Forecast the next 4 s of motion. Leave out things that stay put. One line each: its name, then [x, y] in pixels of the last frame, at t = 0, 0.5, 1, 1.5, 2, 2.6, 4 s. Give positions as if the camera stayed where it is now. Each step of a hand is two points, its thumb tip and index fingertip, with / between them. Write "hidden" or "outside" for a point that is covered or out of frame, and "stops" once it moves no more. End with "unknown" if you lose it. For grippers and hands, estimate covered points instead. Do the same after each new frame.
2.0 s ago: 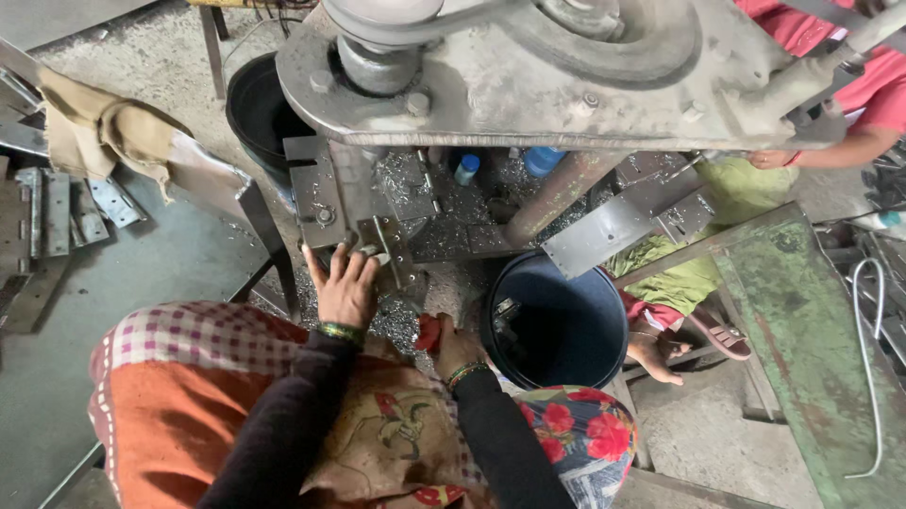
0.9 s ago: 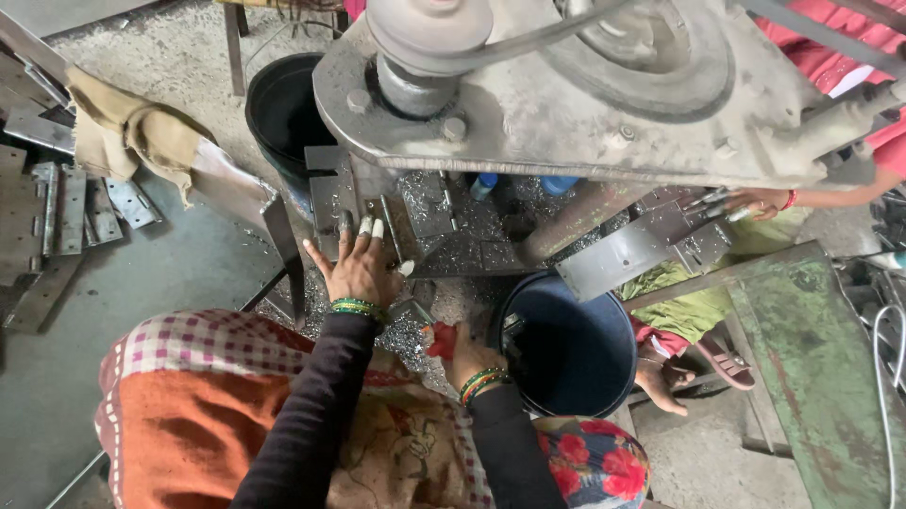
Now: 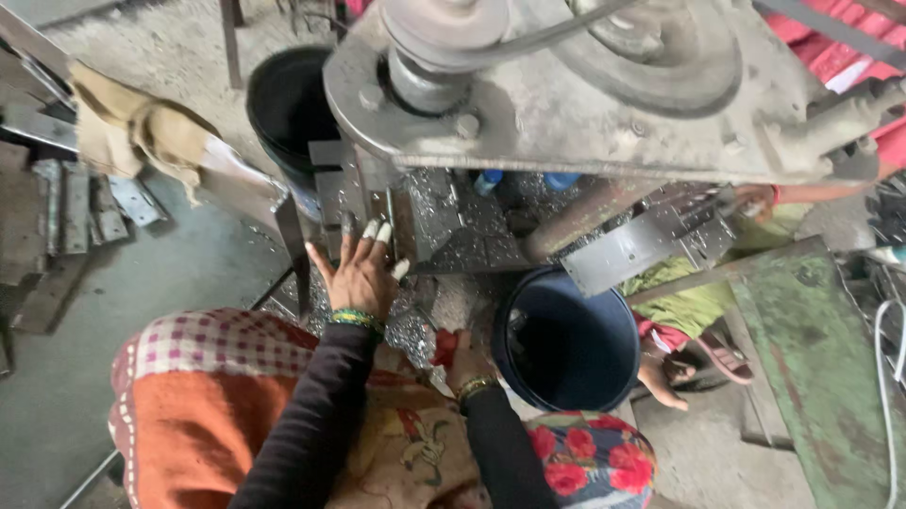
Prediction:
brownish steel hinge: [389, 223] [386, 223] [390, 204] [387, 189] [383, 176] [379, 160] [379, 160]
left hand: [397, 260]/[382, 228] [374, 261]/[377, 228] [385, 244]/[383, 213] [384, 224]/[382, 198] [375, 212]/[375, 179] [373, 237]/[375, 219] [67, 284]/[35, 282]

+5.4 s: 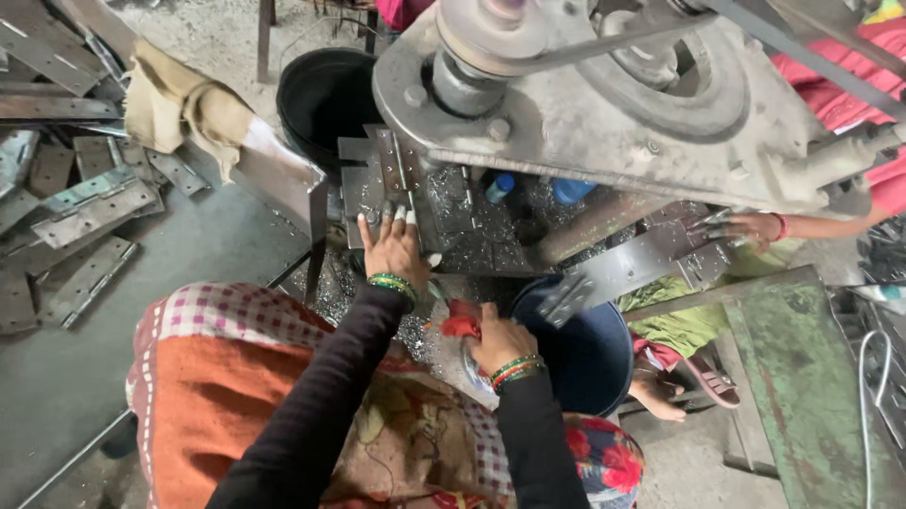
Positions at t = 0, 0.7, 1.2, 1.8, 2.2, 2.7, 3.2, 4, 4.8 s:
grey steel hinge: [409, 222] [404, 221] [410, 226] [407, 220] [399, 209] [405, 199] [411, 193] [405, 182] [414, 269]
lever handle wrapped in red cloth: [460, 320] [459, 325] [457, 354] [454, 350] [448, 353] [452, 350] [460, 352] [452, 345] [451, 348]
left hand: [426, 267]/[407, 221] [408, 273]/[396, 231] [413, 265]/[396, 228] [410, 257]/[396, 222] [403, 253]/[392, 225] [393, 228]/[399, 199] [397, 206]/[404, 185] [394, 197]/[400, 167] [416, 288]/[428, 264]
right hand: [468, 344]/[488, 320] [465, 347]/[483, 321] [458, 364]/[474, 341] [456, 365]/[473, 339] [447, 363]/[463, 341] [463, 355]/[472, 341] [465, 370]/[479, 342] [459, 378]/[471, 339] [455, 364]/[467, 337]

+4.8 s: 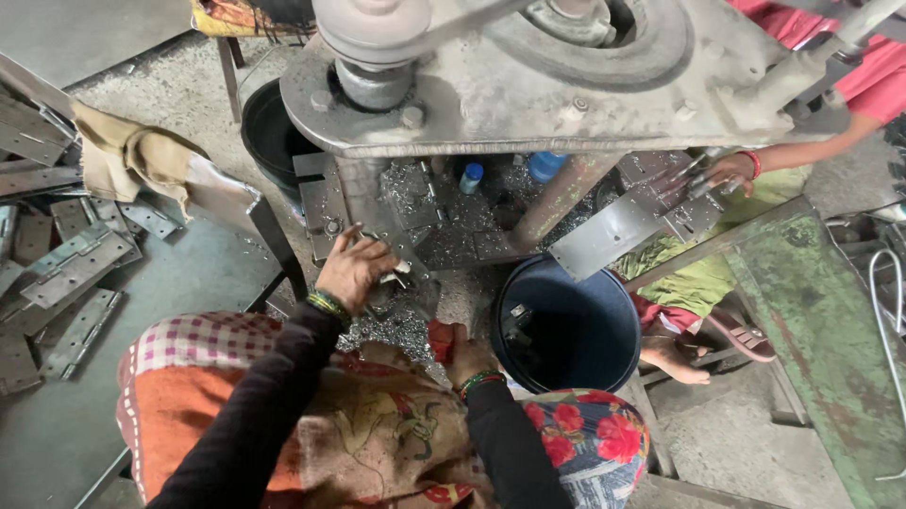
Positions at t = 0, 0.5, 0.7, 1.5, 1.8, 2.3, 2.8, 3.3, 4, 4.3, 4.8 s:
grey steel hinge: [385, 264] [382, 237] [380, 242] [370, 210] [373, 206] [369, 202] [369, 198] [366, 184] [356, 175] stops
left hand: [389, 283]/[399, 258] [410, 272]/[395, 249] [381, 274]/[371, 239] [365, 260]/[363, 224] [378, 248]/[366, 214] [368, 247]/[363, 224] [371, 234]/[365, 205] [354, 214]/[362, 181] [276, 294]/[274, 272] [90, 343]/[47, 326] [82, 359]/[59, 355]

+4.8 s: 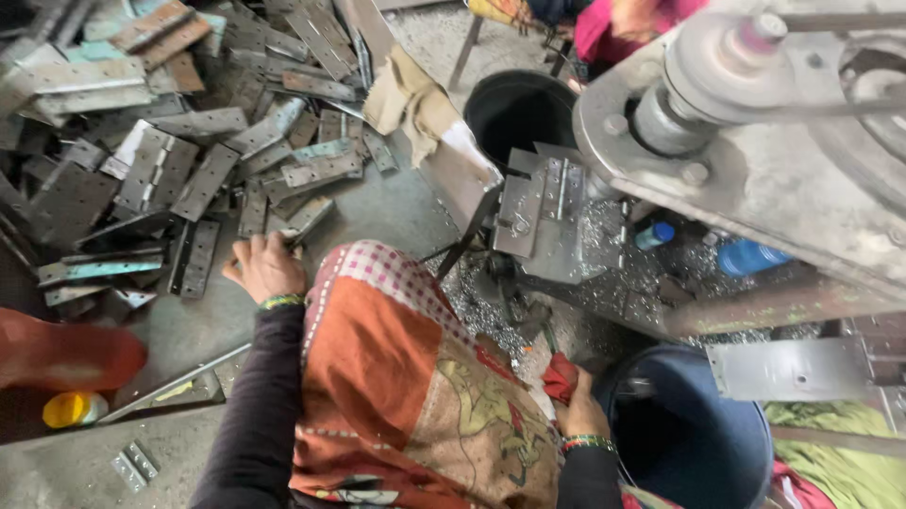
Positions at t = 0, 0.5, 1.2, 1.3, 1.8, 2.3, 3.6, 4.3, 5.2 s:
dull steel hinge: [303, 221] [358, 223] [557, 258] [559, 257] [560, 253] [560, 256] [564, 243] [559, 255] [560, 234]
left hand: [293, 251]/[283, 242] [339, 241]/[345, 215] [549, 297]/[554, 262] [559, 302]/[564, 264] [547, 305]/[549, 258] [558, 290]/[556, 237] [560, 289]/[556, 250] [549, 290]/[553, 252] [547, 260]/[556, 229]
right hand: [554, 401]/[576, 367] [550, 405]/[579, 375] [556, 408]/[580, 381] [555, 406]/[579, 379] [556, 405]/[577, 383] [556, 404]/[580, 384] [557, 400]/[581, 380] [547, 406]/[569, 382] [562, 417]/[586, 392]

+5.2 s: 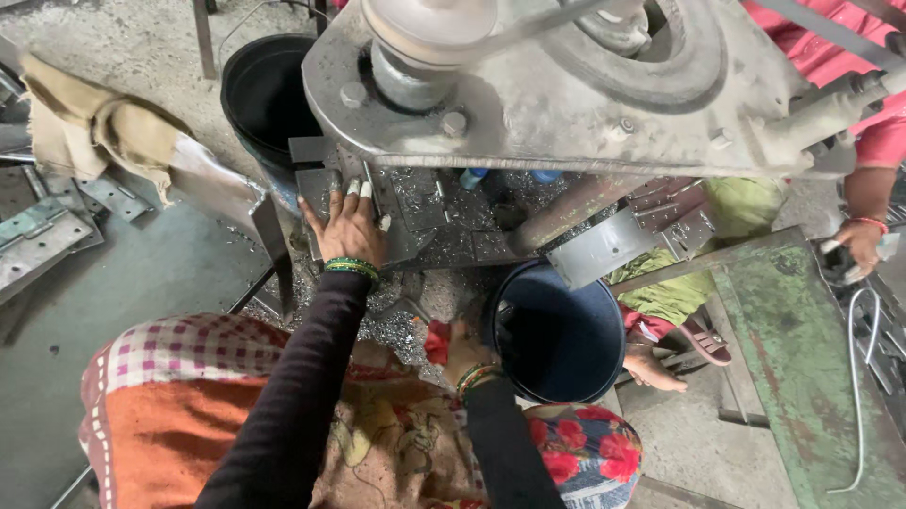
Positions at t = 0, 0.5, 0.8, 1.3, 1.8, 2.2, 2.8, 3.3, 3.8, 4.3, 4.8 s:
dull steel hinge: [369, 195] [366, 172] [370, 165] [396, 232] [377, 212] [393, 235] [371, 208] [366, 208] [368, 183] [359, 177] [371, 168]
left hand: [368, 228]/[362, 193] [369, 196]/[359, 153] [381, 191]/[359, 153] [370, 271]/[381, 232] [388, 205]/[370, 197] [390, 265]/[375, 215] [383, 257]/[365, 216] [372, 249]/[361, 218] [369, 220]/[362, 191] [359, 196]/[355, 160] [360, 212]/[364, 204]
right hand: [450, 363]/[463, 329] [452, 345]/[460, 323] [444, 356]/[453, 313] [447, 358]/[461, 318] [444, 346]/[450, 322] [440, 357]/[450, 322] [439, 349]/[444, 332] [441, 372]/[447, 326] [441, 344]/[453, 327] [456, 352]/[463, 328] [450, 352]/[453, 322]

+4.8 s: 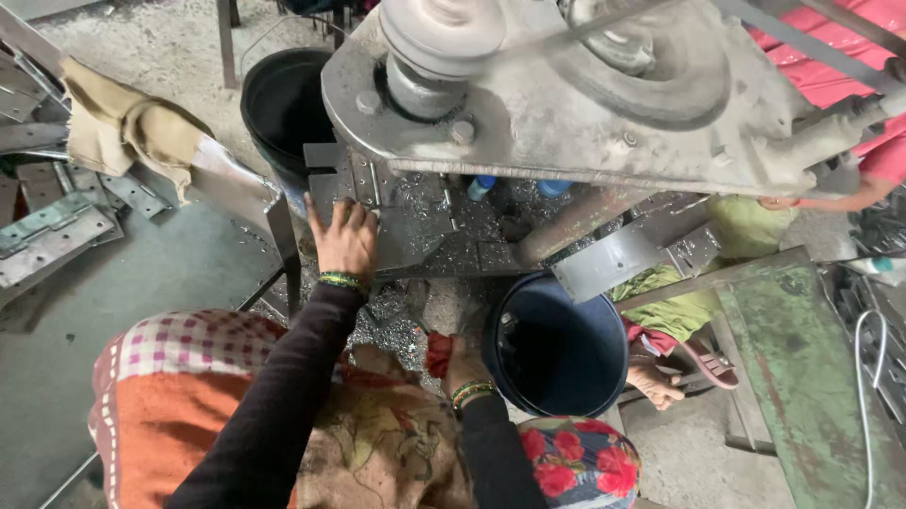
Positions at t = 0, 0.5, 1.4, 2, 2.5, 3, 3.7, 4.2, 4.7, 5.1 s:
dull steel hinge: [372, 185] [347, 177] hidden hidden hidden hidden hidden hidden hidden hidden
dark steel hinge: hidden hidden hidden hidden hidden outside [374, 236] [375, 234] [406, 286] [384, 235]
left hand: [361, 227]/[366, 220] [356, 258]/[351, 230] [72, 256]/[58, 236] unknown

